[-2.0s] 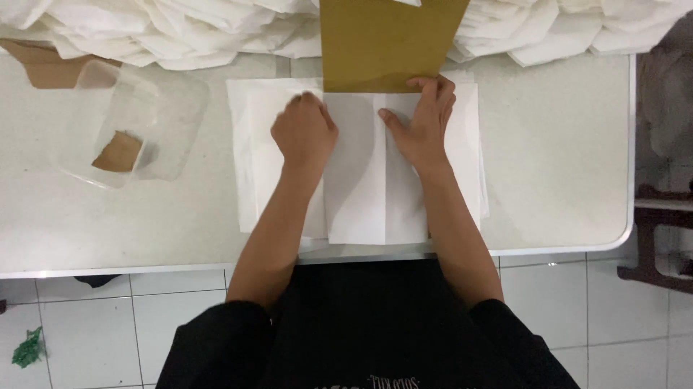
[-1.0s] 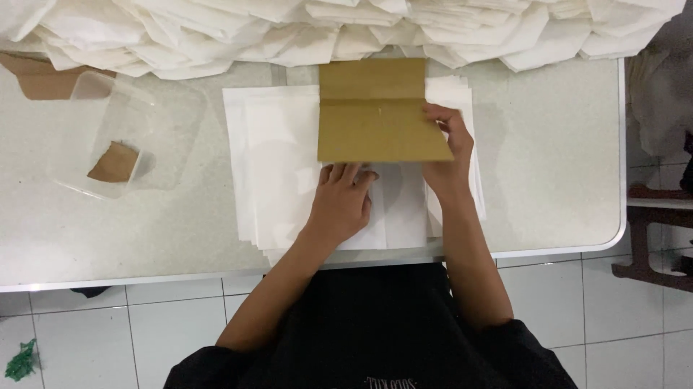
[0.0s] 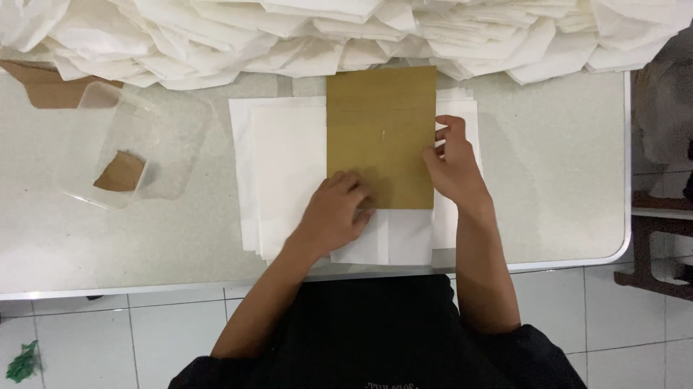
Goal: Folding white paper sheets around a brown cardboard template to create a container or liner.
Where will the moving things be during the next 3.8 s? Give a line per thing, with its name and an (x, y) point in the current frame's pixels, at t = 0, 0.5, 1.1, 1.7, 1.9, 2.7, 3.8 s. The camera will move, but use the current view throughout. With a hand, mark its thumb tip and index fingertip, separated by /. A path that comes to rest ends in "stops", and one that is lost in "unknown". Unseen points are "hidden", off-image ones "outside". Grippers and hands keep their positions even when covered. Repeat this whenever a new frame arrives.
brown cardboard template: (381, 138) (408, 162) (369, 206) (371, 211) (372, 210) (372, 210) (370, 216)
folded white paper sheet: (383, 231) (518, 142) (361, 116) (365, 119) (367, 118) (370, 123) (369, 145)
left hand: (369, 209)/(367, 197) (229, 145)/(257, 143) (285, 146)/(290, 145) (333, 153)/(318, 136) (339, 150)/(321, 131) (338, 153)/(333, 142) (359, 178)/(360, 187)
right hand: (429, 154)/(437, 122) (472, 133)/(471, 99) (311, 221)/(300, 209) (404, 147)/(418, 124) (399, 143)/(412, 124) (397, 146)/(401, 136) (380, 179)/(376, 176)

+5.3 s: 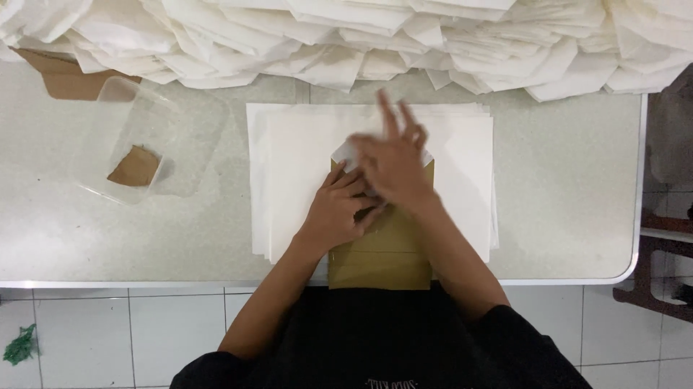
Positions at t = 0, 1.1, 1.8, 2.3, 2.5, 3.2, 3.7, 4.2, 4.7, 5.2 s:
right hand: (358, 148)/(352, 143) (404, 134)/(400, 121) (408, 138)/(403, 127) (404, 128)/(409, 129) (395, 112)/(396, 116) (397, 114)/(401, 118) (414, 142)/(417, 144) (412, 178)/(418, 180) (417, 177)/(424, 177) (419, 178)/(427, 179)

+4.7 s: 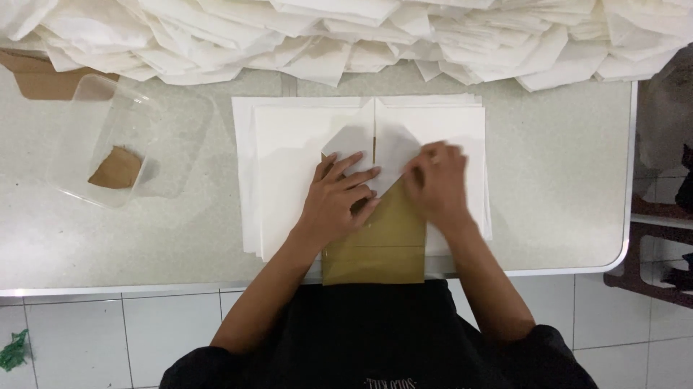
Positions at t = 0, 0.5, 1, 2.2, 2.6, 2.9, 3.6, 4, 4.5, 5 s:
left hand: (379, 198)/(373, 197) (380, 197)/(373, 197) (377, 198)/(371, 194) (379, 207)/(375, 205) (338, 130)/(341, 118) (351, 117)/(350, 112) (370, 182)/(387, 155) (367, 182)/(380, 160) (345, 163)/(362, 141) (342, 170)/(358, 156)
right hand: (408, 172)/(415, 171) (410, 172)/(419, 174) (388, 181)/(395, 175) (377, 149)/(374, 137) (378, 152)/(399, 98) (396, 116)/(397, 102) (372, 108)/(368, 101) (373, 141)/(369, 138) (375, 150)/(367, 146) (383, 159)/(389, 137)

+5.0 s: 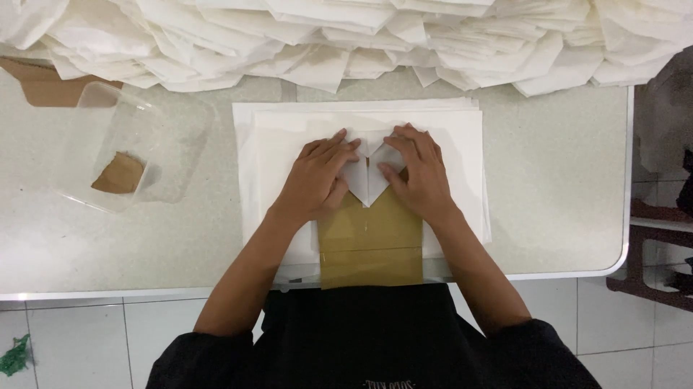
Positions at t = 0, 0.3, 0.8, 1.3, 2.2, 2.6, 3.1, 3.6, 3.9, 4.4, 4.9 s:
left hand: (341, 174)/(357, 161) (336, 185)/(347, 171) (342, 179)/(353, 171) (354, 183)/(351, 179) (359, 165)/(370, 148) (355, 162)/(357, 157) (354, 160)/(359, 150) (357, 157)/(361, 141) (358, 158)/(358, 153) (362, 158)/(366, 147) (356, 158)/(367, 144)
right hand: (381, 164)/(387, 142) (394, 172)/(381, 153) (393, 173)/(385, 161) (384, 176)/(382, 172) (379, 164)/(384, 163) (377, 157)/(382, 159) (375, 155)/(381, 154) (373, 155)/(380, 142) (373, 156)/(384, 154) (373, 159)/(378, 153) (374, 157)/(378, 152)

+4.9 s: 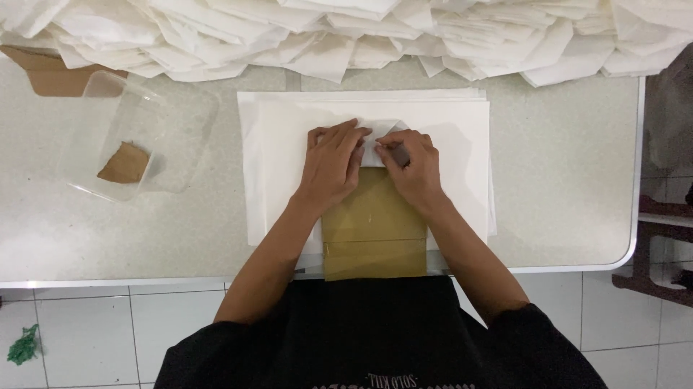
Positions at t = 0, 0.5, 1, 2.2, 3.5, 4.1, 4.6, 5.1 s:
left hand: (360, 148)/(371, 135) (364, 150)/(380, 137) (363, 142)/(374, 121) (365, 143)/(369, 131) (357, 144)/(358, 140) (357, 152)/(358, 145) (362, 147)/(367, 146) (364, 152)/(368, 151)

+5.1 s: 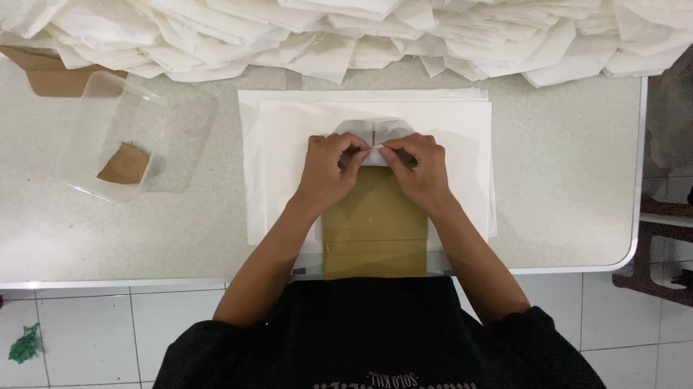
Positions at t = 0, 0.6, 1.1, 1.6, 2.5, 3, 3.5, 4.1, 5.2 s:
folded white paper sheet: (374, 143) (373, 143) (372, 144) (372, 142) (371, 143) (372, 143) (373, 142) (376, 137) (374, 128)
left hand: (365, 153)/(368, 152) (357, 163)/(359, 150) (352, 165)/(356, 154) (356, 151)/(363, 141) (350, 162)/(361, 147) (362, 195)/(359, 164) (391, 192)/(388, 171) (357, 156)/(363, 153) (366, 121)/(368, 129)
right hand: (381, 146)/(380, 148) (376, 146)/(380, 149) (371, 146)/(377, 148) (373, 141)/(379, 143) (371, 143)/(374, 142) (378, 147)/(376, 143) (378, 144)/(377, 140) (383, 157)/(378, 148) (377, 120)/(375, 131)

